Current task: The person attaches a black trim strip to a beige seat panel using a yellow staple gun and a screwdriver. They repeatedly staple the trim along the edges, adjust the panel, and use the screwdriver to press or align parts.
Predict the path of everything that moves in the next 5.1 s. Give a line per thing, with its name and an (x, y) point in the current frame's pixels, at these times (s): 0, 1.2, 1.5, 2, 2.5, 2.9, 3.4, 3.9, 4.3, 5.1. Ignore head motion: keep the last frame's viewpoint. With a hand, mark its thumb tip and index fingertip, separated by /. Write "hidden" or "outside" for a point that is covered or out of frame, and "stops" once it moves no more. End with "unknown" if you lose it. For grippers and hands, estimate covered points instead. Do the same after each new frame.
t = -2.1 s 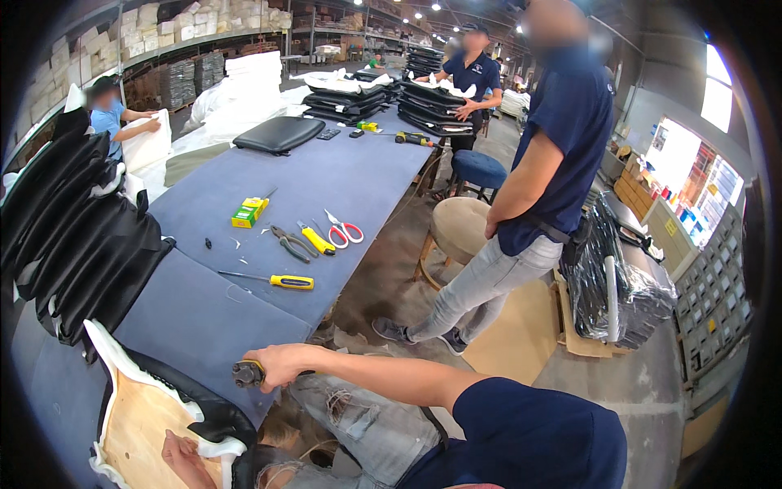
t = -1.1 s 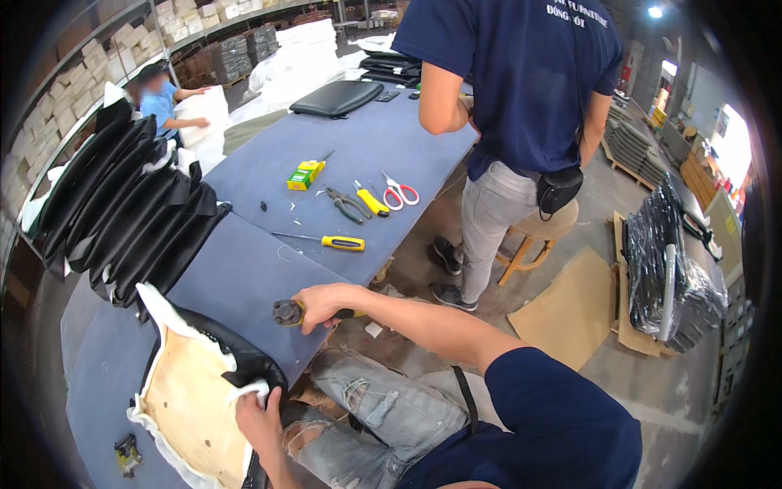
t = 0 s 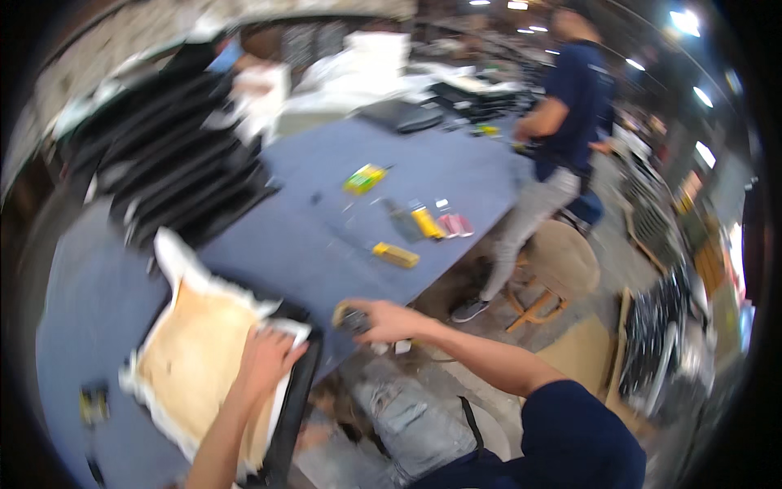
wooden seat panel with black cover: (214, 373) (221, 371) (225, 373) (224, 368) (223, 374) (228, 377) (229, 380) (209, 376) (216, 366) (229, 345)
yellow pneumatic staple gun: (358, 322) (351, 349) (369, 345) (354, 343) (379, 351) (355, 354) (358, 355) (350, 351) (370, 338) (365, 335)
left hand: (306, 350)/(293, 347) (307, 340)/(298, 343) (308, 345)/(297, 350) (306, 345)/(294, 350) (315, 346)/(291, 356) (313, 349)/(299, 356) (315, 352)/(303, 357) (294, 360)/(276, 369) (291, 376)/(272, 378) (298, 373)/(276, 368)
right hand: (359, 345)/(342, 309) (353, 371)/(337, 350) (366, 365)/(346, 338) (356, 364)/(352, 357) (376, 372)/(359, 347) (354, 374)/(329, 347) (359, 375)/(338, 356) (359, 369)/(338, 345) (372, 359)/(373, 352) (369, 357)/(372, 349)

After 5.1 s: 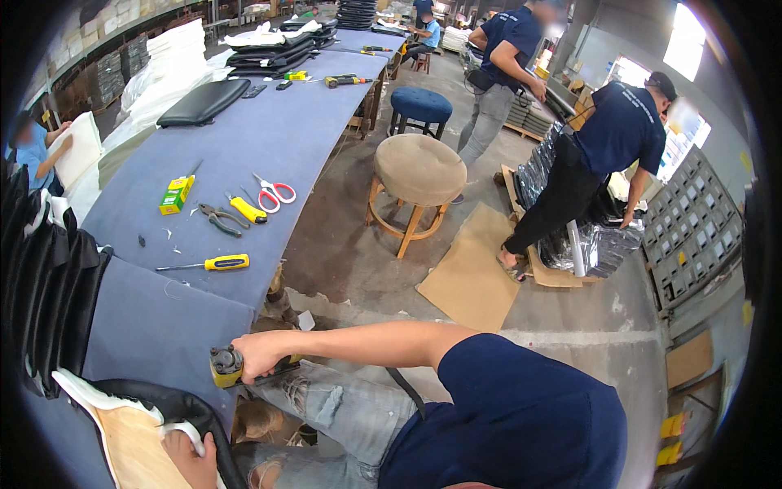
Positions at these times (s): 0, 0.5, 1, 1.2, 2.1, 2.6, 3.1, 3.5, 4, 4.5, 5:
wooden seat panel with black cover: (147, 446) (146, 445) (143, 444) (144, 441) (178, 464) (179, 462) (170, 464) (173, 469) (185, 469) (153, 480) (177, 487)
yellow pneumatic staple gun: (235, 364) (234, 370) (234, 370) (236, 369) (256, 396) (264, 388) (238, 391) (249, 387) (252, 388) (217, 408) (203, 331)
left hand: (210, 433)/(192, 439) (205, 417)/(187, 434) (199, 416)/(183, 433) (203, 419)/(190, 432) (211, 411)/(204, 426) (212, 409)/(205, 423) (208, 407)/(203, 421) (214, 417)/(209, 431) (217, 416)/(212, 426) (198, 420)/(189, 422) outside
right hand: (251, 384)/(251, 373) (250, 388)/(247, 378) (248, 390)/(240, 377) (251, 391)/(242, 378) (275, 415)/(229, 397) (274, 413)/(233, 390) (262, 403)/(228, 391) (268, 397)/(226, 388) (266, 403)/(226, 393) (242, 419)/(198, 397) (224, 322)/(188, 311)

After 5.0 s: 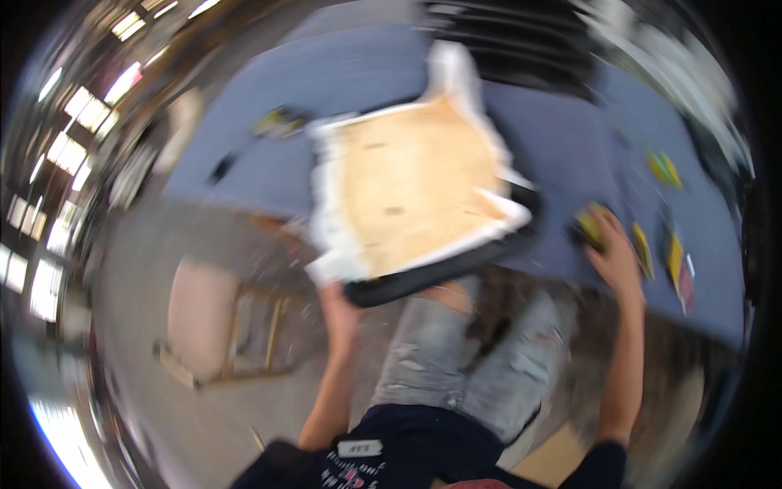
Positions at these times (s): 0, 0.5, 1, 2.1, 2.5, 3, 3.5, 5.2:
wooden seat panel with black cover: (415, 189) (432, 150) (428, 153) (435, 152) (439, 148) (441, 142) (438, 148) (404, 145)
yellow pneumatic staple gun: (593, 232) (625, 266) stops
long yellow-handled screwdriver: (637, 229) (665, 260) (625, 316) (560, 291) (558, 298) (555, 296) (561, 299) (552, 288)
left hand: (328, 278)/(335, 266) (367, 174)/(351, 155) (498, 215)/(479, 207) (480, 231)/(471, 223) (471, 224)/(460, 216) (467, 223)/(457, 216) (476, 226)/(466, 218) (483, 228)/(474, 214)
right hand: (597, 250)/(600, 210) (669, 274)/(674, 267) (632, 348)/(646, 319) (566, 324)/(572, 304) (550, 321)/(559, 304) (549, 321)/(556, 304) (561, 325)/(568, 309) (566, 302)/(572, 294)

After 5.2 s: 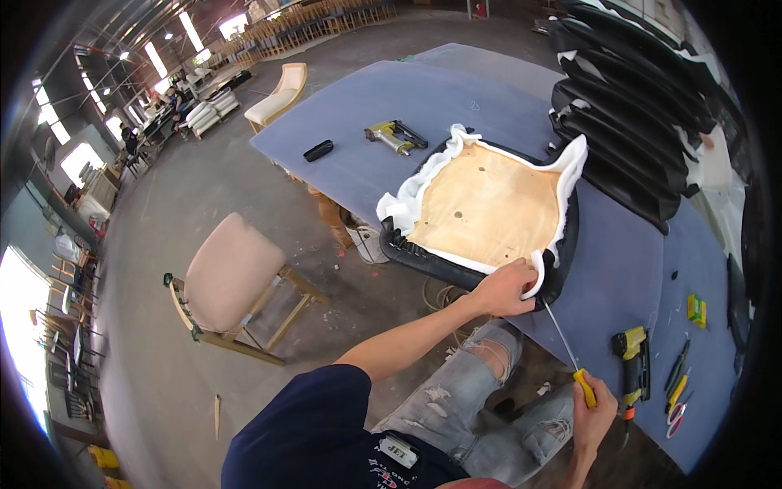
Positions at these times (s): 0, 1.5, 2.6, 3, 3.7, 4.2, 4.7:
wooden seat panel with black cover: (486, 210) (499, 221) (504, 215) (506, 218) (508, 221) (501, 225) (503, 230)
long yellow-handled screwdriver: (575, 367) (557, 382) (538, 383) (530, 401) (698, 400) (671, 359) (671, 359)
left hand: (530, 303)/(525, 290) (523, 291)/(502, 253) (513, 292)/(513, 271) (511, 290)/(513, 270) (519, 314)/(529, 275) (531, 315)/(520, 298) (530, 313)/(517, 296)
right hand: (581, 383)/(587, 377) (556, 411)/(570, 395) (549, 403)/(545, 390) (538, 427)/(531, 410) (693, 397)/(688, 387) (609, 345)/(611, 345) (579, 379)/(586, 380)

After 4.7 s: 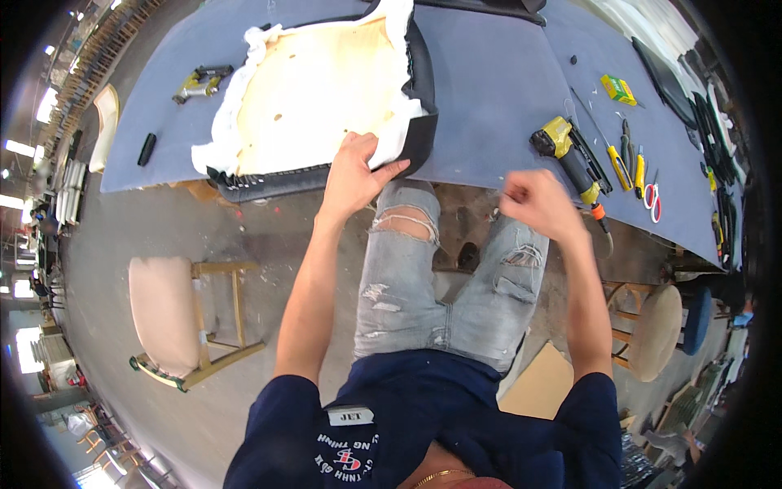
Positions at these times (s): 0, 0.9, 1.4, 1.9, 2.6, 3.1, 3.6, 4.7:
wooden seat panel with black cover: (324, 104) (315, 111) (327, 125) (328, 122) (329, 136) (322, 124) stops
yellow pneumatic staple gun: (569, 156) (604, 191) (435, 223) (440, 204) (456, 216) (444, 194) (490, 219) (429, 201)
left hand: (406, 165)/(382, 156) (406, 177)/(405, 146) (410, 174)/(405, 152) (413, 173)/(408, 151) (405, 171)/(415, 145) (409, 148)/(411, 127) (400, 179)/(378, 134) (393, 152)/(380, 141)
right hand: (507, 202)/(516, 199) (592, 202)/(594, 185) (427, 242)/(433, 190) (426, 229)/(430, 178) (436, 236)/(445, 190) (430, 214)/(433, 178) (467, 234)/(471, 218) (417, 224)/(412, 171)

